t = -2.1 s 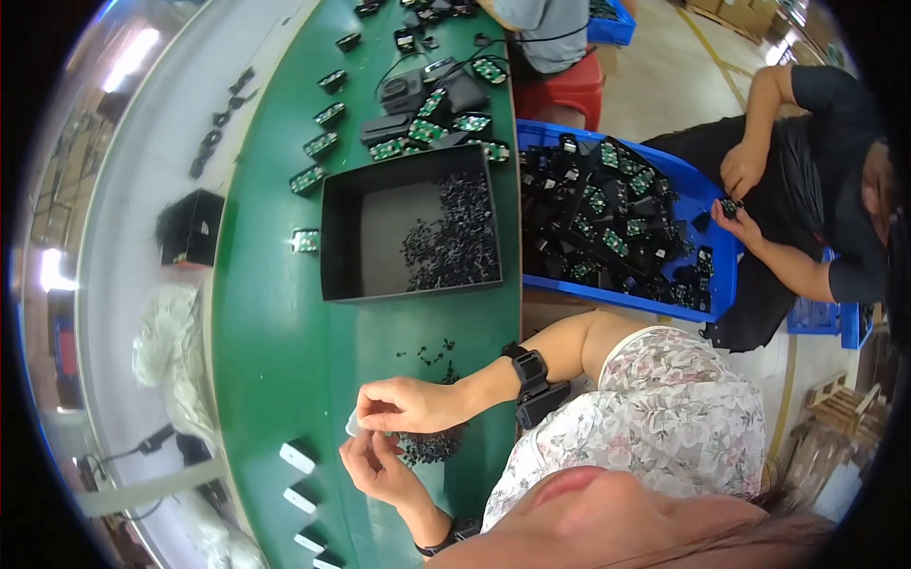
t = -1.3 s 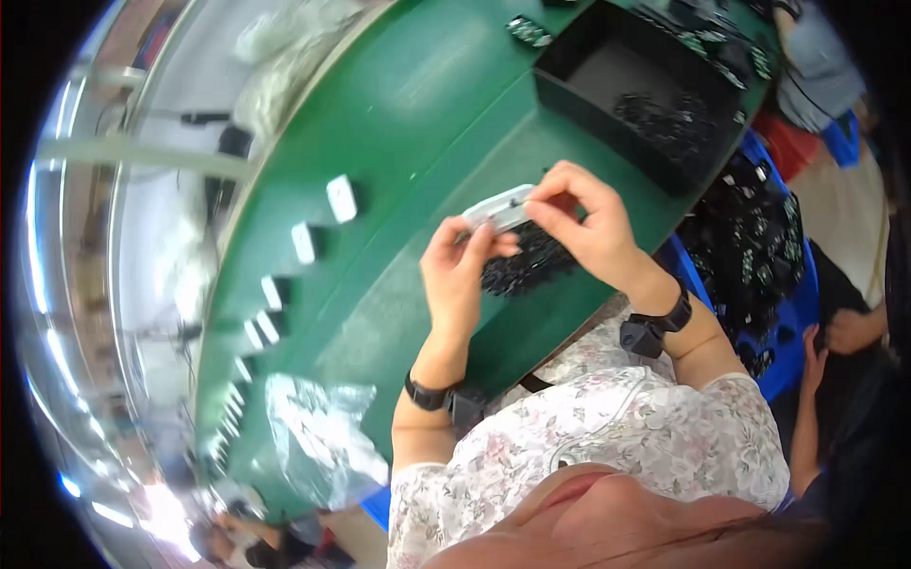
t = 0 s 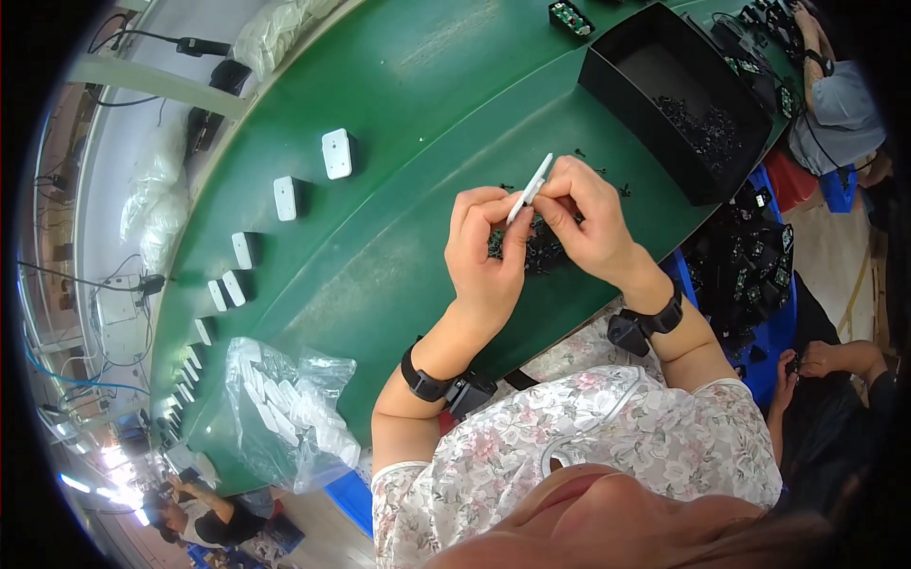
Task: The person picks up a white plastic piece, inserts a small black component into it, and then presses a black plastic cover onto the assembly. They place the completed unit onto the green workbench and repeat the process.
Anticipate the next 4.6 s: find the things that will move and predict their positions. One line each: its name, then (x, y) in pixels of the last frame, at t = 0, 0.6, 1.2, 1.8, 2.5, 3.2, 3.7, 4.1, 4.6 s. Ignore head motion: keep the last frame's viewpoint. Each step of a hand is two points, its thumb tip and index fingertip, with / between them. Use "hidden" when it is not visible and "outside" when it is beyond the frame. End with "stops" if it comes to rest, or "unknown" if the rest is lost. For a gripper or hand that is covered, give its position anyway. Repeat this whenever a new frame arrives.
white plastic cover: (531, 188) (539, 197) (556, 224) (341, 277) (352, 274) (402, 265) (402, 252) (402, 240) (402, 224)
black housing with circuit board: (753, 133) (753, 133) (753, 133) (737, 123) (764, 147) (434, 183) (404, 271) (403, 267) (393, 213)
small black plastic pin: (525, 203) (529, 205) (537, 227) (344, 281) (353, 278) (422, 248) hidden hidden hidden
left hand: (527, 211)/(519, 202) (520, 208)/(515, 210) (514, 221)/(524, 209) (322, 261)/(321, 263) (361, 289)/(321, 267) (417, 271)/(389, 241) (398, 293)/(398, 253) (425, 287)/(398, 254) (407, 225)/(402, 210)
right hand: (535, 198)/(547, 197) (561, 195)/(576, 165) (552, 240)/(568, 220) (725, 140)/(744, 96) (748, 173)/(782, 124) (459, 187)/(424, 171) (442, 260)/(406, 248) (434, 259)/(401, 247) (413, 213)/(392, 184)

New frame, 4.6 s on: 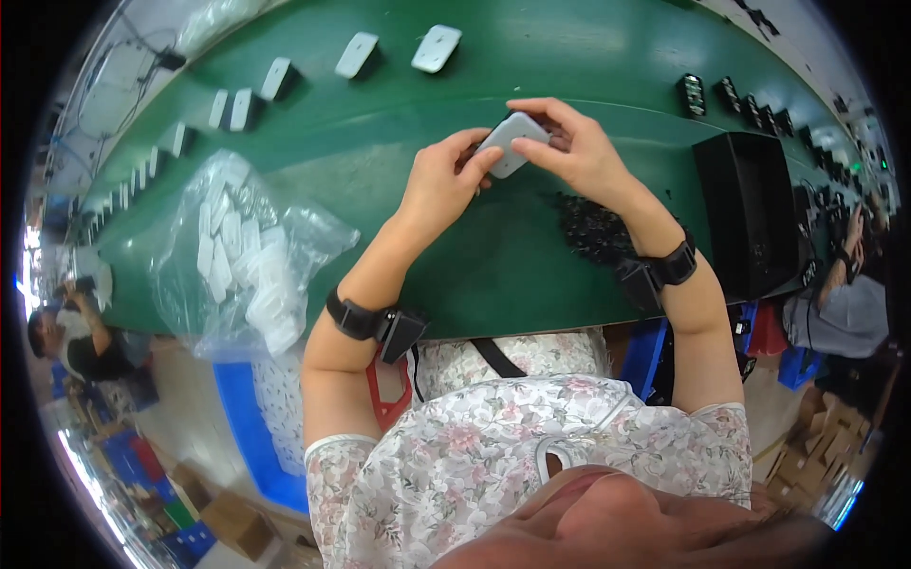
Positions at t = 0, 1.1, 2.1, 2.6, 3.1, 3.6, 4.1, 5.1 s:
white plastic cover: (512, 144) (504, 39) stops
white plastic cover: hidden hidden hidden (261, 194) (519, 178) (534, 193) stops
black housing with circuit board: (501, 131) hidden (503, 52) stops
small black plastic pin: hidden hidden hidden (587, 165) (544, 171) (534, 203) (531, 197) hidden
left hand: (498, 150)/(495, 136) (523, 108)/(490, 95) (261, 195)/(237, 190) (263, 202)/(243, 198) (495, 178)/(502, 149) (512, 208)/(528, 196) (518, 209)/(526, 201) (523, 204)/(522, 204)
right hand: (518, 144)/(510, 108) (604, 220)/(611, 215) (622, 176)/(619, 170) (599, 163)/(598, 159) (560, 170)/(560, 153) (546, 209)/(551, 204) (546, 207)/(551, 206) (539, 207)/(558, 198)

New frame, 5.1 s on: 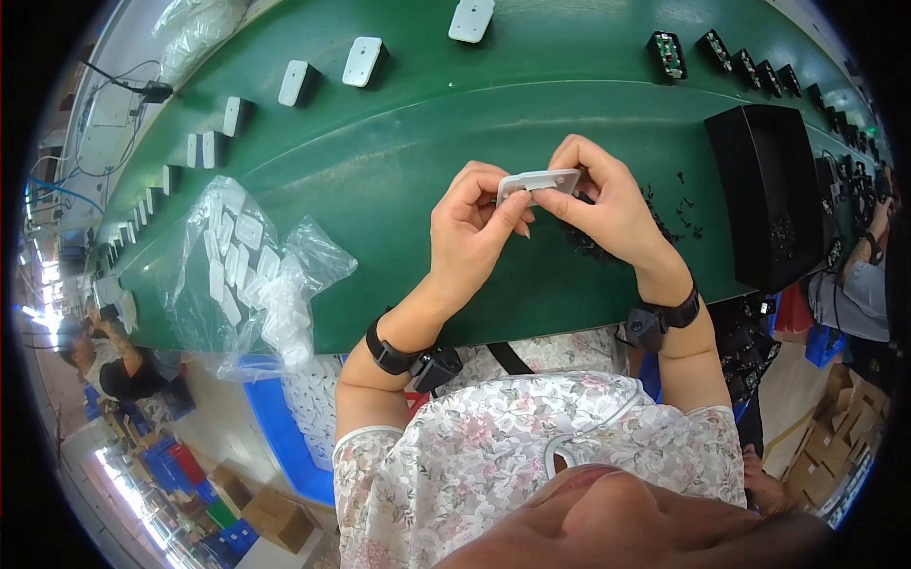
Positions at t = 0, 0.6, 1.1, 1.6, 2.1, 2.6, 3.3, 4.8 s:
white plastic cover: (538, 185) (516, 160) (526, 172) (516, 193) (460, 169) (452, 172) hidden (505, 95)
black housing with circuit board: (668, 55) (668, 55) (668, 55) (668, 55) (668, 55) (614, 60) (495, 156) hidden
small black plastic pin: hidden (512, 171) (522, 180) (490, 168) (465, 159) (461, 163) hidden hidden
left hand: (521, 193)/(521, 194) (501, 173)/(502, 176) (511, 184)/(508, 183) (514, 198)/(509, 198) (443, 142)/(452, 143) (466, 178)/(440, 145) (450, 175)/(476, 139) (511, 95)/(509, 89)
right hand: (539, 195)/(558, 182) (531, 181)/(539, 160) (537, 183)/(544, 155) (532, 199)/(542, 182) (537, 109)/(559, 79) (599, 58)/(613, 38) (515, 162)/(500, 136) (572, 120)/(583, 83)

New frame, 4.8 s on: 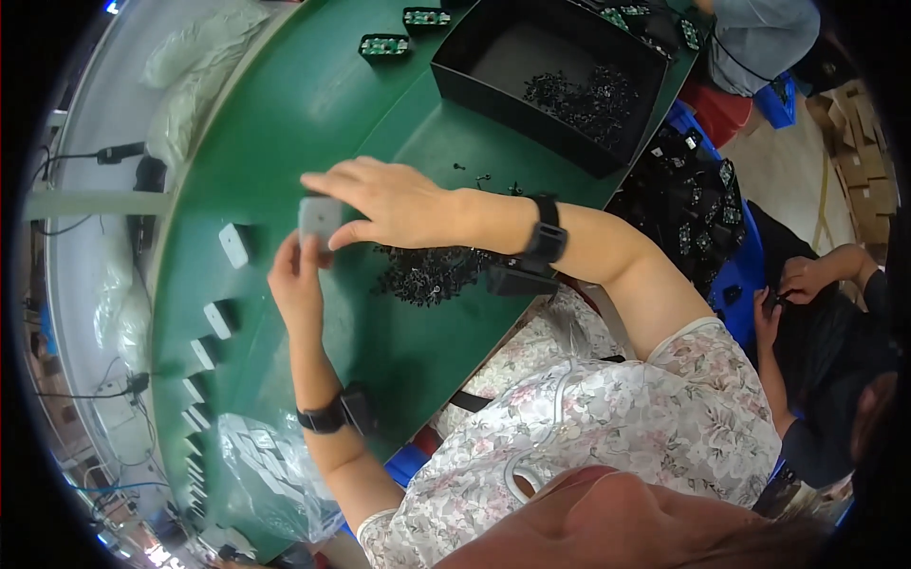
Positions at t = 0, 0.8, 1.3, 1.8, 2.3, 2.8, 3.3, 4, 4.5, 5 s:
white plastic cover: (319, 223) (252, 196) stops
handful of small black pins: (584, 102) (584, 102) (584, 102) (575, 142) (572, 115) (567, 85) (415, 125) (430, 170) (411, 197) (416, 198)
left hand: (309, 235)/(310, 226) (302, 226)/(272, 214) (445, 249)/(399, 194) (551, 164)/(539, 137) (549, 160)/(534, 85) (490, 62)/(478, 36) (337, 114)/(372, 97) (404, 208)/(395, 175) (366, 192)/(372, 162) (386, 241)/(367, 200)
right hand: (333, 238)/(319, 199) (554, 146)/(547, 108) (546, 98)/(543, 87) (557, 113)/(570, 85) (522, 137)/(522, 119) (536, 44)/(531, 57) (391, 128)/(394, 123) (444, 136)/(429, 118) (423, 172)/(399, 150) (443, 212)/(429, 179)

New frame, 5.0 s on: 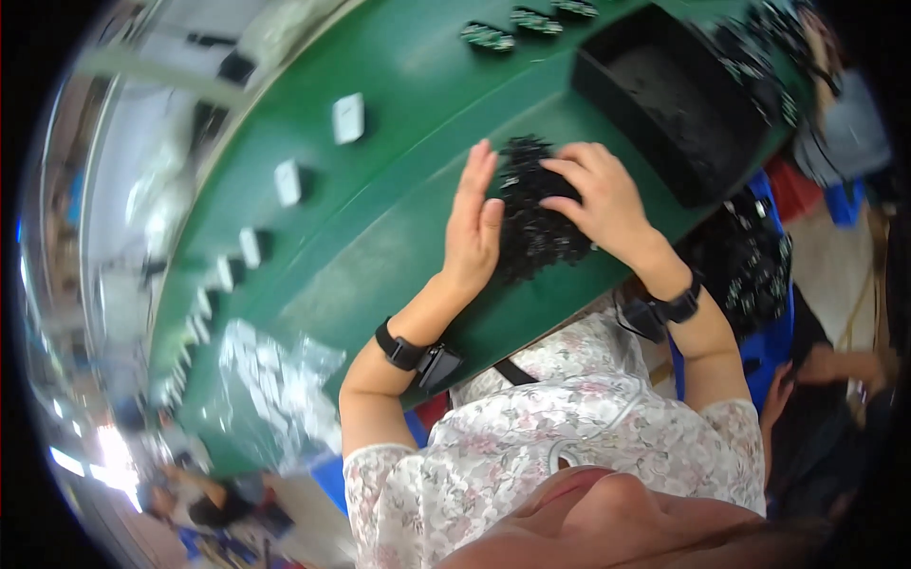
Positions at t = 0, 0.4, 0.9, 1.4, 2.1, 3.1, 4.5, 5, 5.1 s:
white plastic cover: hidden hidden hidden hidden (361, 175) (466, 111) (415, 172) (442, 207) (425, 221)
small black plastic pin: hidden hidden hidden hidden hidden hidden hidden (459, 196) (435, 218)
handful of small black pins: (527, 171) (556, 154) stops
left hand: (499, 198)/(493, 154) (394, 307)/(374, 287) (266, 346)/(263, 359) (272, 331)/(252, 340) (383, 190)/(391, 172) (470, 128)/(471, 114) (408, 187)/(404, 176) (433, 212)/(418, 185) (424, 229)/(412, 206)
right hand: (554, 192)/(553, 158) (552, 166)/(549, 159) (563, 142)/(559, 137) (481, 248)/(481, 246) (481, 245)/(487, 236) (496, 274)/(488, 261) (486, 216)/(490, 211) (467, 197)/(466, 188) (442, 210)/(441, 200)

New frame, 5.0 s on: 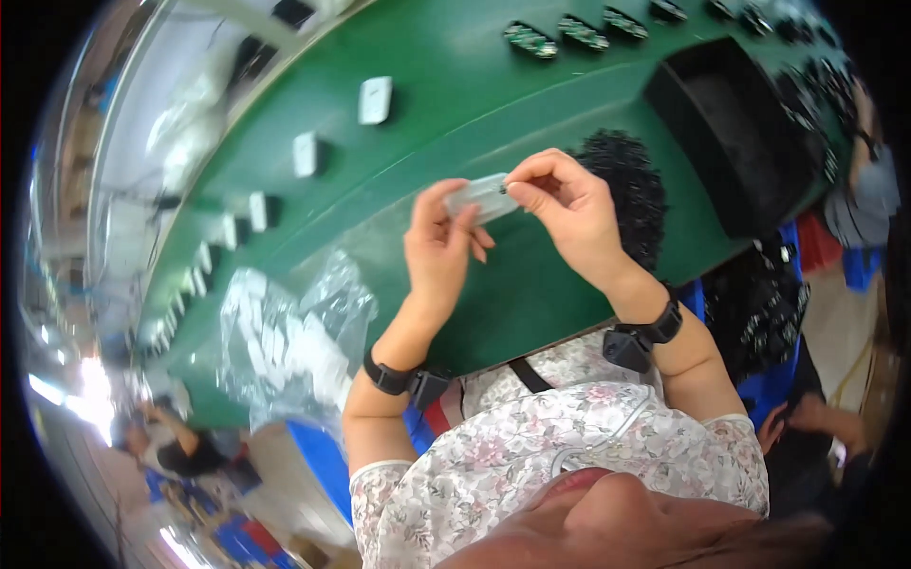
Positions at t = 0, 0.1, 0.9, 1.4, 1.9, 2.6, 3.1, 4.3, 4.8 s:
white plastic cover: (483, 198) (462, 209) (452, 215) (456, 208) (454, 209) (451, 208) (445, 223) hidden (448, 209)
black housing with circuit board: (531, 40) (531, 40) (531, 40) (531, 40) (531, 40) (531, 40) (491, 64) (468, 219) (455, 186)
small black plastic pin: (504, 189) (474, 208) (446, 220) (449, 216) (455, 220) (440, 207) (441, 213) hidden hidden
left hand: (471, 201)/(459, 172) (459, 218)/(450, 192) (446, 230)/(446, 216) (446, 226)/(449, 213) (446, 226)/(446, 222) (417, 206)/(429, 204) (445, 211)/(409, 198) (433, 252)/(444, 213) (443, 217)/(433, 194)
right hand: (511, 191)/(512, 182) (484, 201)/(483, 190) (458, 218)/(458, 207) (465, 215)/(467, 207) (467, 224)/(470, 213) (458, 200)/(469, 176) (479, 82)/(486, 47) (479, 229)/(450, 208) (455, 202)/(440, 166)

